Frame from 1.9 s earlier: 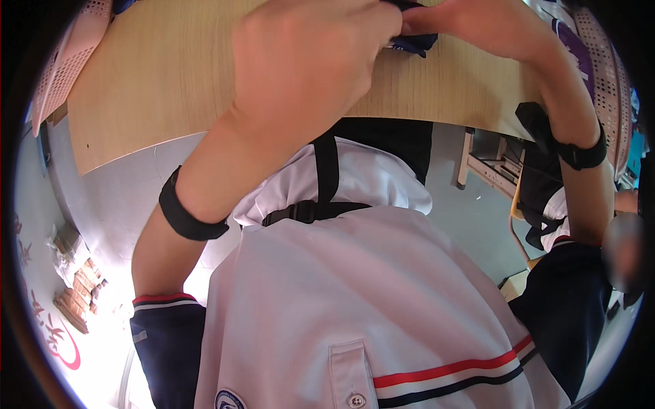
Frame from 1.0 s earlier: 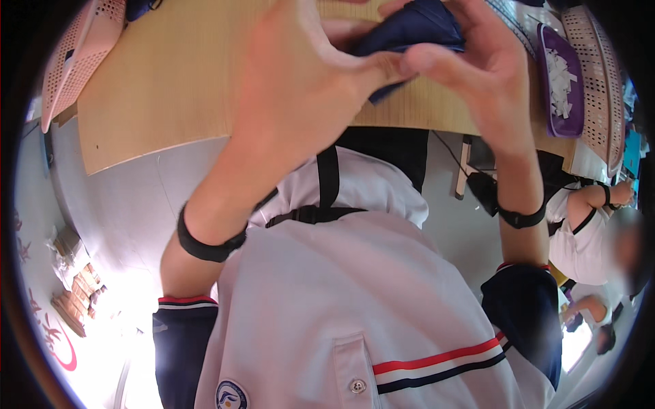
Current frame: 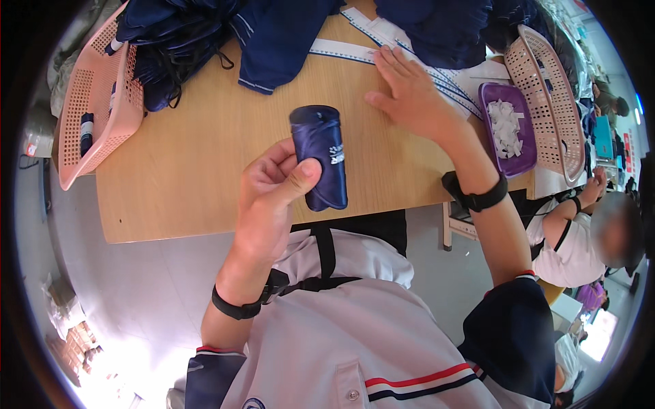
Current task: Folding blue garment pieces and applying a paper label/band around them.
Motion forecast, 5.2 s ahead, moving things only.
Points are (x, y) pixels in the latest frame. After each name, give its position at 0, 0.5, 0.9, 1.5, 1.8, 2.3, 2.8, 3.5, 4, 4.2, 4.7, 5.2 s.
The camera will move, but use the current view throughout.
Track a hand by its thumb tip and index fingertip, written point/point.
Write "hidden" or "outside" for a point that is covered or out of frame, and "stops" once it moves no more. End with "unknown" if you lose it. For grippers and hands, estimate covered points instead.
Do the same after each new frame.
rolled navy satin bundle: (320, 157) (248, 142) (209, 164) (285, 144) (318, 151) (325, 147) (315, 134) (368, 128) (404, 136) (396, 146) (407, 129) (403, 122)
white paper band with blue print: (353, 52) (339, 84) (304, 175) (364, 200) (437, 101) (312, 175) (325, 177) (341, 135) (388, 133) (391, 150) (403, 148) (400, 130)
left hand: (315, 161)/(317, 142) (226, 152)/(248, 125) (184, 167)/(199, 138) (269, 148)/(280, 127) (307, 148)/(319, 131) (279, 154)/(314, 130) (290, 143)/(319, 118) (326, 117)/(317, 115) (368, 128)/(349, 116) (373, 133)/(357, 116) (363, 153)/(389, 114) (386, 169)/(387, 110)
right hand: (373, 93)/(380, 55) (347, 145)/(349, 92) (301, 232)/(282, 175) (382, 196)/(377, 192) (447, 128)/(447, 116) (349, 149)/(353, 131) (349, 146)/(360, 117) (359, 140)/(364, 97) (414, 162)/(402, 96) (405, 172)/(403, 99) (400, 138)/(384, 89) (436, 135)/(391, 73)

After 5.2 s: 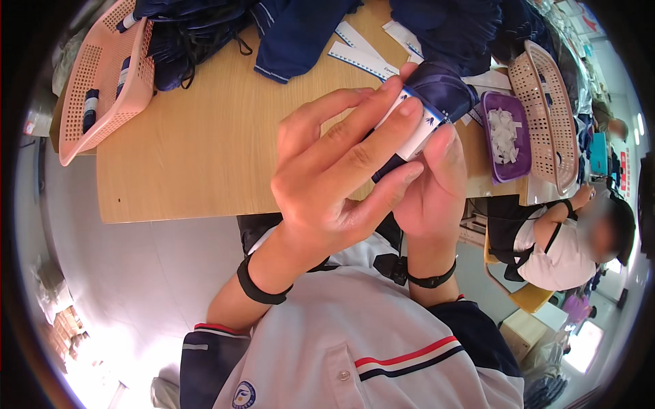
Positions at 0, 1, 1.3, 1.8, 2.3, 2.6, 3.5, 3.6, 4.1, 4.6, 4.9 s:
rolled navy satin bundle: (420, 118) (411, 143) (414, 150) (422, 146) (429, 151) (429, 158) (416, 141) (414, 144) (386, 146) (368, 147) (370, 153)
white paper band with blue print: (417, 125) (397, 149) (382, 164) (409, 153) (399, 164) (384, 169) (386, 162) (379, 164) (380, 184) (380, 175) (384, 183)
left hand: (398, 161)/(406, 105) (349, 126)/(363, 104) (342, 130)/(345, 124) (359, 143)/(365, 116) (346, 143)/(365, 133) (329, 151)/(355, 139) (343, 148)/(353, 130) (334, 149)/(347, 133) (304, 160)/(325, 151) (293, 168)/(313, 156) (294, 172)/(315, 159)
right hand: (451, 132)/(410, 71) (441, 145)/(413, 97) (416, 173)/(407, 99) (447, 150)/(419, 97) (416, 181)/(433, 101) (386, 191)/(427, 114) (404, 149)/(408, 103) (391, 157)/(409, 107) (361, 182)/(383, 112) (346, 176)/(363, 121) (343, 192)/(361, 127)

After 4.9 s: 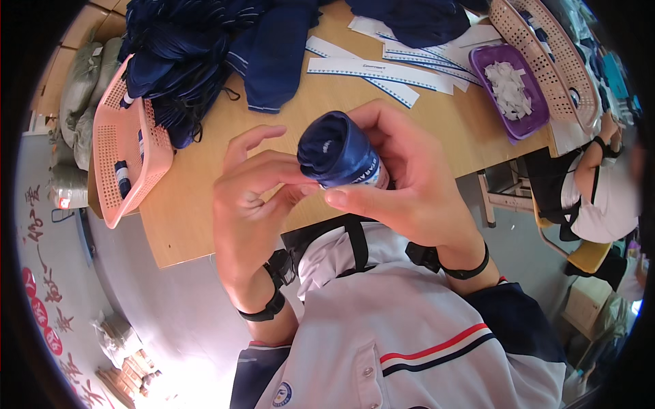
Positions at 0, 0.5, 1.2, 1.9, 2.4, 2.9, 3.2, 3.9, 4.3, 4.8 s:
rolled navy satin bundle: (343, 158) (388, 142) (392, 146) (401, 166) (482, 154) (535, 195) (452, 225) (325, 184) (128, 159) (128, 175)
white paper band with blue print: (376, 179) (373, 172) (395, 173) (401, 184) (479, 160) (536, 199) (452, 224) (334, 180) (127, 158) (128, 178)
small white adhesive backing strip: hidden (282, 163) (409, 192) (382, 203) (488, 13) hidden hidden hidden hidden hidden
left hand: (301, 190)/(311, 175) (301, 174)/(295, 167) (389, 171)/(379, 183) (379, 180)/(368, 180) (475, 11)/(465, 2) (541, 142)/(571, 138) (428, 237)/(475, 193) (294, 218)/(259, 170) (128, 163)/(111, 149) outside
right hand: (326, 200)/(331, 137) (359, 175)/(340, 110) (388, 139)/(360, 95) (441, 106)/(361, 109) (529, 124)/(476, 93) (553, 163)/(539, 149) (412, 208)/(395, 172) (331, 215)/(318, 148) (382, 105)/(375, 89) (281, 87)/(267, 87)

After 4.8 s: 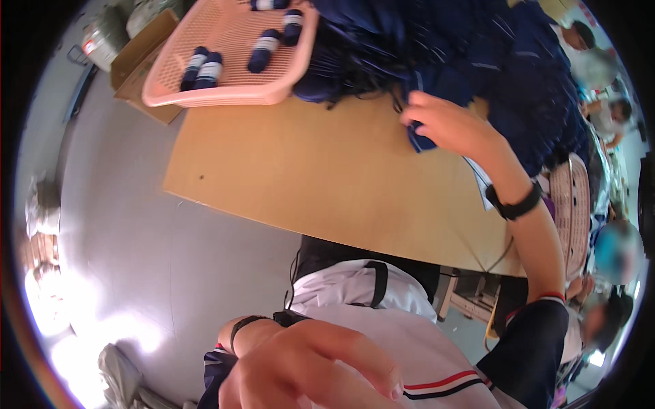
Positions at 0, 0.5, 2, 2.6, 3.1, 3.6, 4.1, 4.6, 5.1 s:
navy socks: hidden (544, 114) (438, 199) (443, 196) (428, 195) (429, 203) (432, 199) (419, 220) (412, 229)
left hand: outside outside (445, 194)/(432, 169) (420, 278)/(418, 267) (382, 252)/(396, 246) (386, 267)/(401, 260) (402, 251)/(429, 228) (394, 265)/(400, 227) (388, 269)/(393, 230)
right hand: (419, 129)/(410, 119) (596, 81)/(594, 64) (486, 205)/(486, 188) (464, 139)/(458, 121) (450, 144)/(451, 138) (446, 152)/(448, 142) (451, 162)/(443, 139) (429, 254)/(427, 243) (419, 265)/(420, 255)

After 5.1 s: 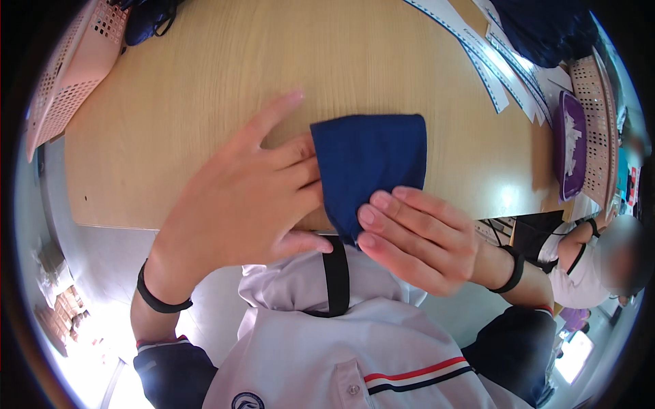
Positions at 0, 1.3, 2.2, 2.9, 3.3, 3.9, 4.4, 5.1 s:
navy socks: (368, 166) (503, 27) (485, 24) stops
navy eye mask with black straps: hidden hidden hidden (517, 95) (402, 153) (415, 150) (408, 141) (408, 149)
left hand: (331, 247)/(327, 179) (356, 245)/(373, 161) unknown
right hand: (383, 234)/(377, 224) (512, 5)/outside unknown

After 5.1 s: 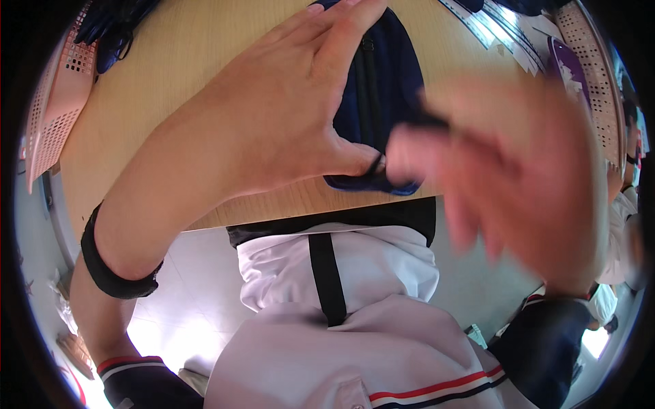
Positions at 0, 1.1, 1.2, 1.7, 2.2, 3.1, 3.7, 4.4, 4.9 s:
navy socks: outside outside outside outside hidden (374, 90) (370, 105) (378, 74) (368, 108)
navy eye mask with black straps: (377, 102) (372, 95) (372, 95) (372, 95) (372, 95) (372, 95) (372, 95) (391, 167) (376, 129)
left hand: (376, 119)/(377, 4) (335, 209)/(392, 143) (336, 208)/(392, 140) (349, 209)/(399, 138) (344, 200)/(394, 133) (342, 199)/(390, 151) (352, 249)/(415, 211) (353, 210)/(417, 112) (342, 221)/(400, 151)
right hand: (420, 184)/(442, 187) outside outside outside unknown

